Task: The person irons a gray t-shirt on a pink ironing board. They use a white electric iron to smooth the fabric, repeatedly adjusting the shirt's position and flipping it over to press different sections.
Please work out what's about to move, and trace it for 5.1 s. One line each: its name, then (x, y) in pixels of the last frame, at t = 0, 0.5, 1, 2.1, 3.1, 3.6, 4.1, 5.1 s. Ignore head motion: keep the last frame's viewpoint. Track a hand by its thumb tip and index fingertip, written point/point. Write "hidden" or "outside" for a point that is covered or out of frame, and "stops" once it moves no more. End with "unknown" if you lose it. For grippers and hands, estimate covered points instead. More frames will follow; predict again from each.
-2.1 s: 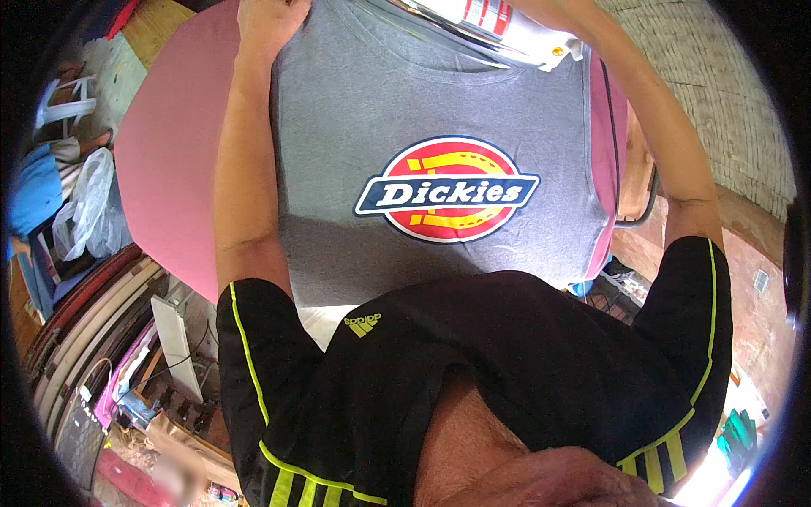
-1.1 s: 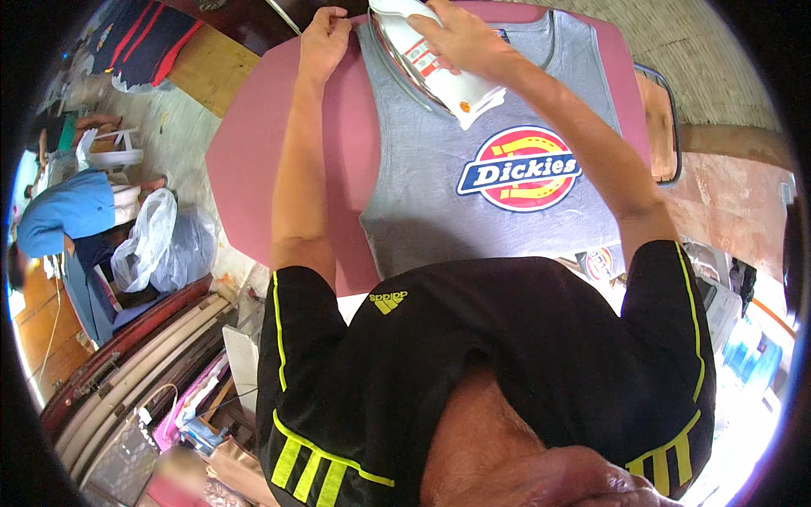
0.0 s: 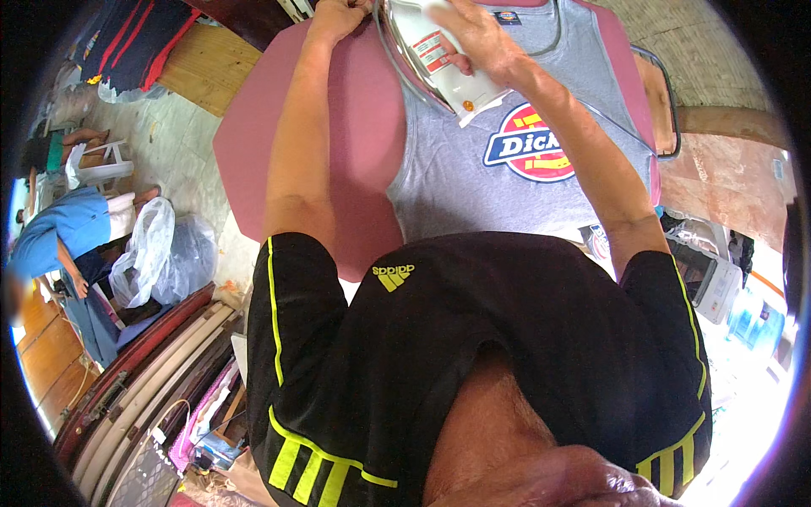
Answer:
white electric iron: (437, 57) (434, 37) (416, 93) (409, 167) (620, 117) (532, 262) (459, 222) (436, 105)
gray sleeveless Dickies shirt: (537, 143) (540, 145) (541, 153) (539, 161) (542, 149) (542, 149) (542, 149) (555, 147)
left hand: (362, 9)/(363, 12) (403, 171)/(379, 178) (383, 181)/(374, 186) (406, 236)/(401, 243) (461, 171)/(442, 128) (380, 167)/(373, 143) (387, 184)/(385, 179) (417, 2)/outside
right hand: (435, 12)/(436, 18) outside (411, 68)/(396, 61) (399, 164)/(389, 146) (636, 88)/(625, 78) (554, 265)/(554, 244) (466, 219)/(468, 213) (453, 83)/(456, 104)

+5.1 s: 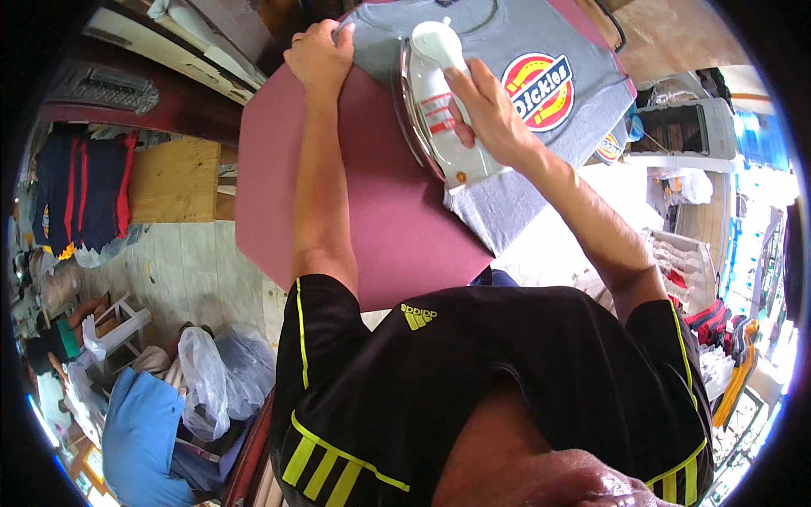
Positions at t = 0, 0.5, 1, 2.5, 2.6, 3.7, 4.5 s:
white electric iron: (444, 104) (463, 155) (469, 190) (537, 9) (534, 7) (474, 31) (468, 35)
left hand: (352, 25)/(334, 23) (342, 27)/(325, 29) (335, 21)/(321, 26) (416, 63)/(372, 45) (415, 62)/(371, 44) (355, 73)/(346, 51) (373, 65)/(364, 45)
right hand: (450, 78)/(458, 95) (482, 134)/(472, 142) (482, 183)/(474, 175) (551, 0)/outside outside (485, 22)/(469, 9) (483, 24)/(474, 12)

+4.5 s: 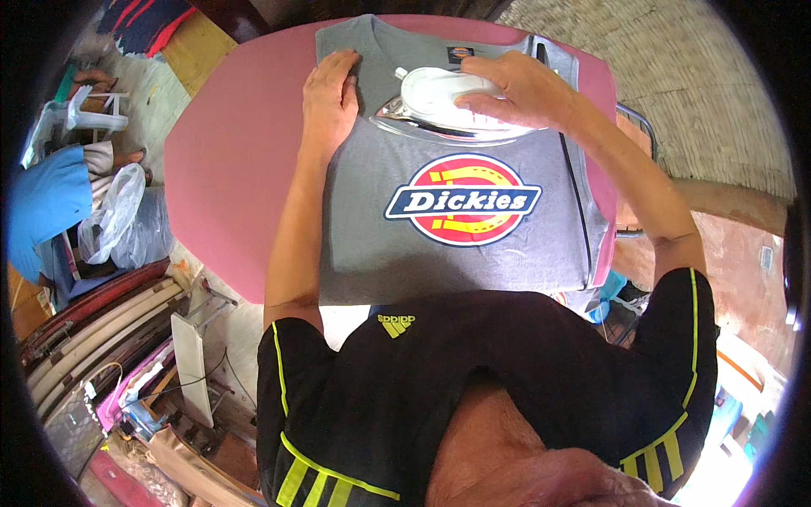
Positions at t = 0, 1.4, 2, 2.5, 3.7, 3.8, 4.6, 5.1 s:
white electric iron: (450, 104) (644, 182) (647, 197) stops
gray sleeveless Dickies shirt: (464, 200) (450, 194) (443, 186) (473, 210) (617, 308) (598, 300) (556, 293) (556, 293)
left hand: (351, 77)/(357, 55) (303, 217)/(277, 202) (292, 265)/(281, 269) (299, 278)/(287, 264) (591, 266)/(587, 256) (564, 258)/(561, 251) (494, 254)/(491, 238) (533, 297)/(546, 285)
right hand: (463, 101)/(472, 84) (662, 162)/(658, 170) (623, 226)/(634, 216) (600, 259)/(601, 257) (621, 374)/(624, 371) (601, 366)/(604, 363) (548, 345)/(558, 339) (553, 304)/(567, 298)

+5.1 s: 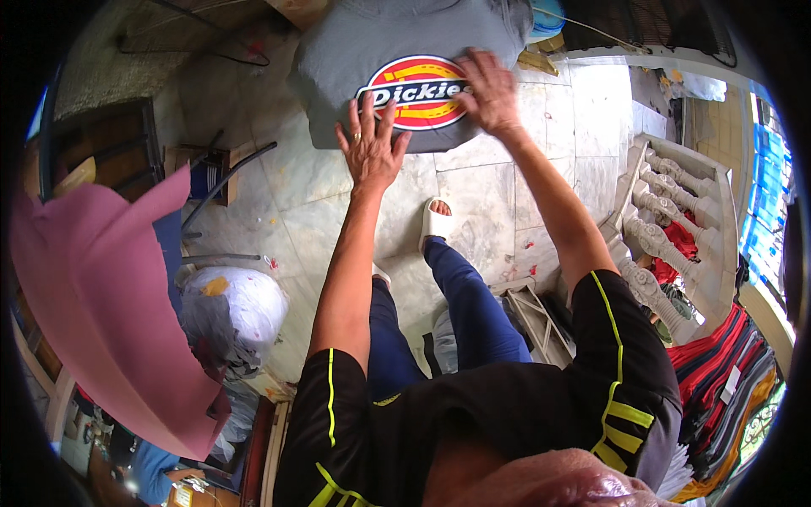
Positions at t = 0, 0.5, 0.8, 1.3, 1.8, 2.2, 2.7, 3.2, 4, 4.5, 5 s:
gray sleeveless Dickies shirt: hidden hidden hidden hidden hidden hidden (213, 377) (197, 368) (199, 377) (200, 357) (198, 360)
left hand: (409, 131)/(395, 99) (404, 79)/(386, 45) (312, 59)/(292, 51) (390, 111)/(373, 80) (383, 159)/(351, 142) (327, 283)/(319, 282) (233, 372)/(233, 370) (211, 361)/(215, 366) (214, 370)/(216, 369) (184, 344)/(177, 344) (197, 346)/(196, 343)
right hand: (456, 94)/(465, 63) (418, 83)/(420, 46) (501, 52)/(519, 35) (452, 108)/(455, 74) (472, 120)/(456, 88) (323, 211)/(277, 201) (152, 403)/(124, 380) (155, 408)/(118, 376) (148, 404)/(115, 373) (148, 402)/(107, 369) (153, 408)/(114, 375)

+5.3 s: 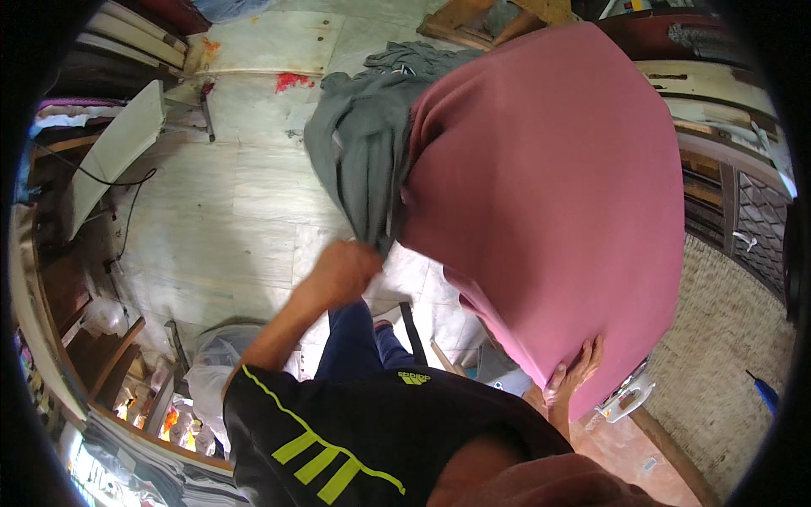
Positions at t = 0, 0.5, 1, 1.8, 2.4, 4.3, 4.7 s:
gray sleeveless Dickies shirt: (361, 146) (470, 423) outside (621, 306) (642, 339) (692, 427) (123, 277)
left hand: (376, 268)/(372, 261) (514, 472)/(499, 463) unknown
right hand: (560, 366)/(588, 341) (511, 371)/(535, 345) (533, 410)/(532, 399) (628, 342)/(637, 334) (639, 321)/(642, 315) unknown

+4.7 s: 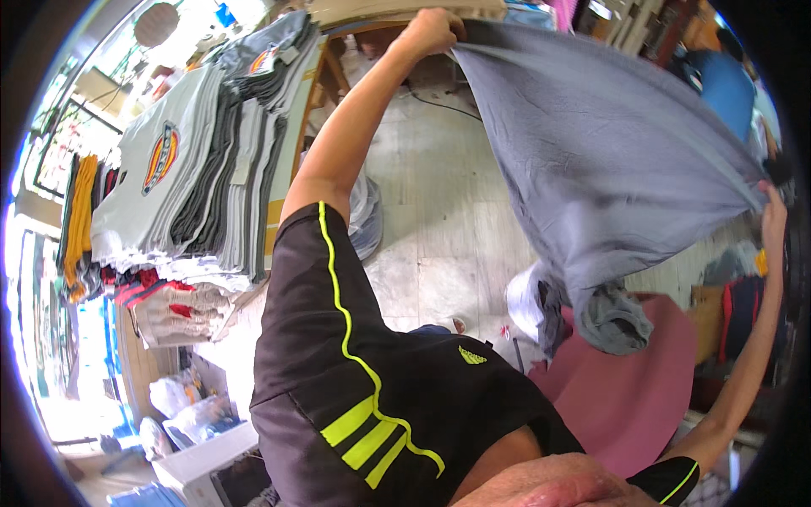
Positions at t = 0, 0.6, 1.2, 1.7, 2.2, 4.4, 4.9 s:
gray sleeveless Dickies shirt: (602, 165) (501, 129) (486, 259) (638, 177) (629, 436) (562, 459) (572, 453)
left hand: (444, 37)/(457, 36) (363, 179)/(359, 169) (350, 178)/(340, 164) (478, 5)/outside outside (589, 406)/(591, 388) (579, 392)/(578, 375)
right hand: (773, 200)/(769, 179) (614, 281)/(603, 277) (665, 278)/(667, 269) unknown

